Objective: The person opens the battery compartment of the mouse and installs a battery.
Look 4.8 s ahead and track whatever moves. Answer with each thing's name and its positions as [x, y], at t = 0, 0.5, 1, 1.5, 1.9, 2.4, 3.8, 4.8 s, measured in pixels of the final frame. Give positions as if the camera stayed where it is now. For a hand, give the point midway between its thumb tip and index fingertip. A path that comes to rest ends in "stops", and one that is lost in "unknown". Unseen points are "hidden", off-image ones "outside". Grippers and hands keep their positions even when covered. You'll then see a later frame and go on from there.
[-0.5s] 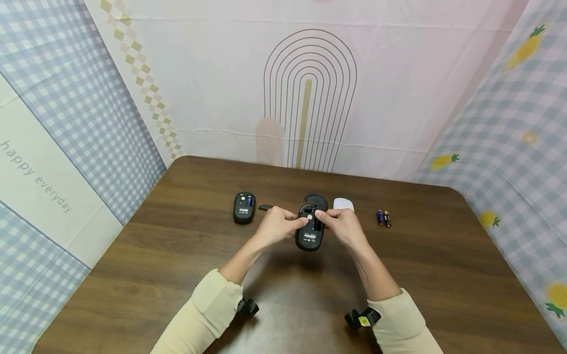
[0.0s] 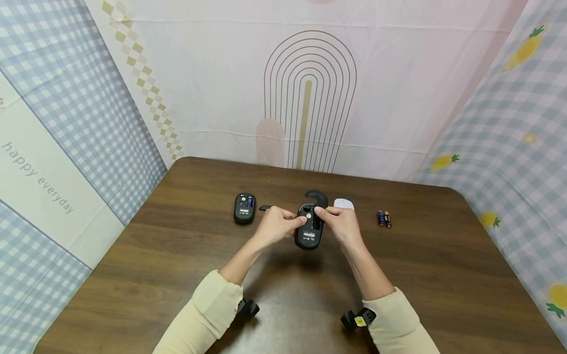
black wireless mouse: [308, 226] [306, 226] [303, 226] [292, 223] [288, 220] [289, 220] [291, 222] [294, 223]
black battery cover: [319, 197] [326, 190] [325, 194] [315, 203] [311, 206] stops
left hand: [306, 222] [304, 222] [300, 221] [290, 219] [285, 216] [285, 216] [288, 218] [291, 219]

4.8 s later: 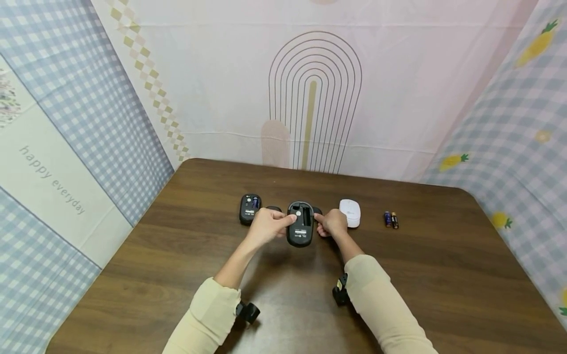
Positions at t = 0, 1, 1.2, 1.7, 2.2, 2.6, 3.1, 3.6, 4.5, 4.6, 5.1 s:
blue AA battery: [387, 219] [387, 219] [387, 219] [386, 218] [381, 215] [380, 213] [380, 210] [375, 208] [355, 203] [353, 203] [341, 203]
right hand: [318, 221] [380, 209] [392, 213] [389, 219] [385, 217] [386, 217] [383, 216] [379, 215] [358, 208] [356, 208] [344, 208]

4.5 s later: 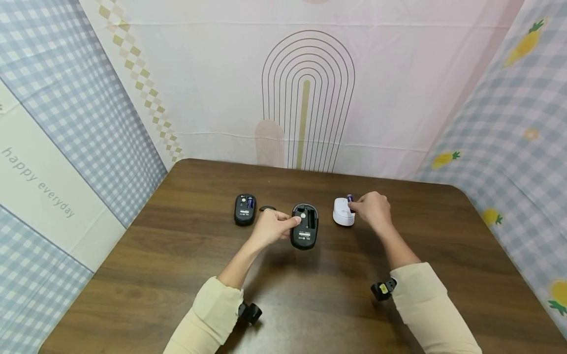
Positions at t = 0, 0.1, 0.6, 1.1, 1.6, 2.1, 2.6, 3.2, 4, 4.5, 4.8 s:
blue AA battery: [350, 202] [348, 202] [336, 201] [328, 203] [321, 208] [314, 209] [314, 215] [312, 218] stops
right hand: [353, 207] [351, 207] [339, 207] [331, 211] [323, 216] [316, 219] [316, 222] [316, 210] stops

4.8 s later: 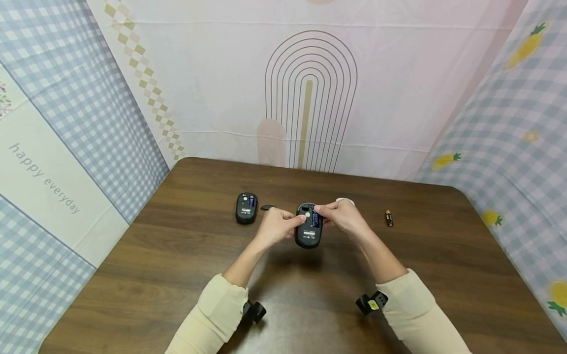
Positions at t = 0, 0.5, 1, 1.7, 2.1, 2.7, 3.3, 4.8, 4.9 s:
black wireless mouse: [308, 225] [309, 225] [310, 226] [309, 224] [304, 215] [291, 205] [290, 210] stops
blue AA battery: [315, 218] [315, 218] [317, 220] [315, 218] [309, 209] [295, 199] [295, 205] stops
left hand: [306, 220] [306, 220] [307, 221] [306, 220] [299, 211] [287, 201] stops
right hand: [318, 210] [318, 211] [319, 211] [319, 210] [327, 206] [335, 207] [337, 210] [358, 212] [359, 211]

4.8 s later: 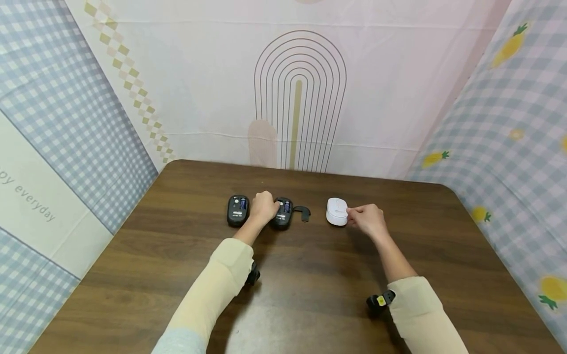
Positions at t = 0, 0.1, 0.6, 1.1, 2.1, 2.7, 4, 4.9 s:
white wireless mouse: [337, 211] [337, 211] [337, 211] [338, 210] [340, 209] [341, 206] [328, 214] [322, 216]
left hand: [278, 206] [280, 204] [317, 203] [325, 216] [332, 214] [333, 207] [325, 200] [319, 201]
right hand: [349, 212] [351, 211] [350, 210] [345, 217] [345, 214] [347, 208] [339, 199] [328, 205]

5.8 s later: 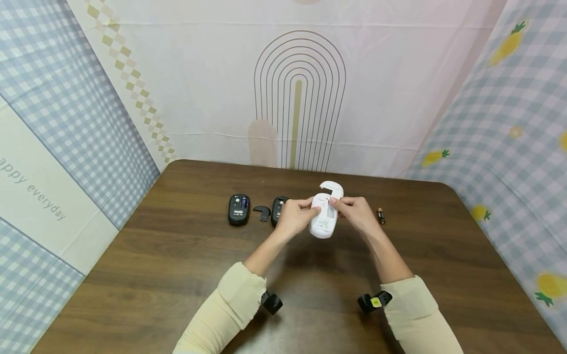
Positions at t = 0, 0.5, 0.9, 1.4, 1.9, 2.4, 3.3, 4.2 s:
white battery cover: [334, 188] [333, 187] [335, 182] [346, 191] [348, 208] [346, 213] stops
right hand: [333, 204] [334, 198] [333, 193] [345, 200] [347, 216] [345, 221] [347, 222] [350, 219]

